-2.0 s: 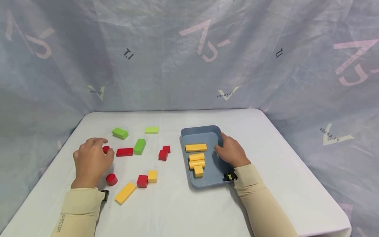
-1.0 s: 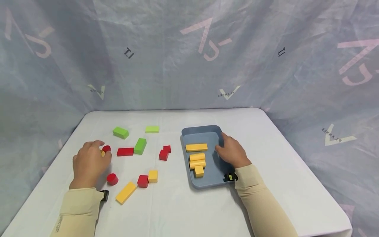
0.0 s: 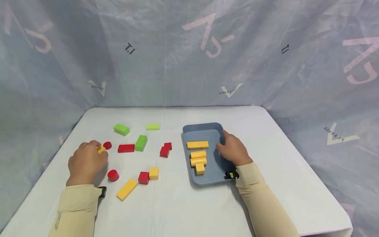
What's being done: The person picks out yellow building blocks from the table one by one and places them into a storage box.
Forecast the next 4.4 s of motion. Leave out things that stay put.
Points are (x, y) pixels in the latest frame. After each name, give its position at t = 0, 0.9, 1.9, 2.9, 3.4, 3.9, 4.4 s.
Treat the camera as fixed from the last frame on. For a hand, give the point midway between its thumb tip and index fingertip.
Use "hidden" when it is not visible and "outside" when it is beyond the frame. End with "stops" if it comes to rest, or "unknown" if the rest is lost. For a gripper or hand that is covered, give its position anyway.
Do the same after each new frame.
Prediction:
yellow cube: (101, 150) (104, 153) (106, 155) (105, 156) (109, 149) (121, 143) (132, 141)
left hand: (100, 152) (102, 156) (103, 157) (102, 157) (108, 150) (120, 145) (131, 143)

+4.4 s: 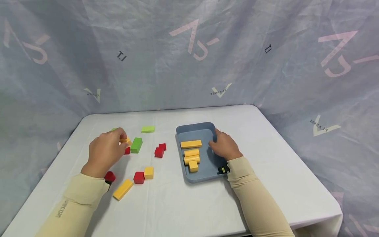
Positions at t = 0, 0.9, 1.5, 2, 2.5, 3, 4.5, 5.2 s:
yellow cube: (127, 142) (149, 139) (162, 138) (173, 139) (182, 138) (187, 141) (203, 160) (206, 165)
left hand: (126, 144) (149, 142) (161, 139) (173, 142) (182, 140) (188, 145) (202, 163) (205, 168)

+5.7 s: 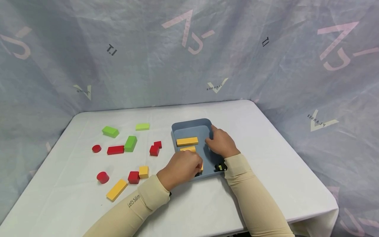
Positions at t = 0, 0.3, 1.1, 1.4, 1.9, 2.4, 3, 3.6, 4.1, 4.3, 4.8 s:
left hand: (201, 170) (199, 169) (199, 171) (199, 172) (192, 170) (165, 170) (147, 175) (145, 172) (147, 169) (150, 168) (161, 163)

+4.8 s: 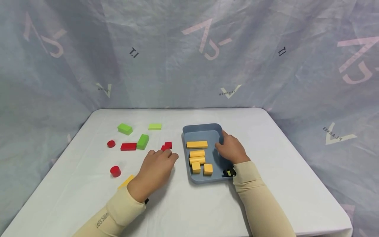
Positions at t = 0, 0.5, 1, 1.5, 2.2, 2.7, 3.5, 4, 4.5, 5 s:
yellow cube: hidden hidden hidden (194, 158) (198, 160) (198, 162) (199, 164) hidden hidden hidden
left hand: (173, 163) (183, 162) (192, 162) (199, 161) (203, 166) (205, 168) (204, 169) (202, 175) stops

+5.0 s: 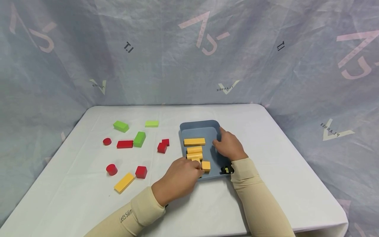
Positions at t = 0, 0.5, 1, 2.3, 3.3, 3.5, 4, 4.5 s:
left hand: (199, 175) (198, 177) (200, 178) (193, 180) (159, 186) (153, 185) (143, 186) (136, 189)

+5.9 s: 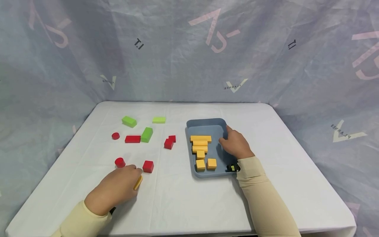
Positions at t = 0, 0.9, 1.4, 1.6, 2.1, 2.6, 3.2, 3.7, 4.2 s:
long flat yellow block: (137, 183) (154, 172) (168, 164) (173, 161) (184, 157) (196, 158) (199, 158) (206, 159) (208, 160)
left hand: (136, 187) (149, 176) (165, 169) (169, 166) (180, 161) (192, 161) (198, 161) (203, 164) (207, 166)

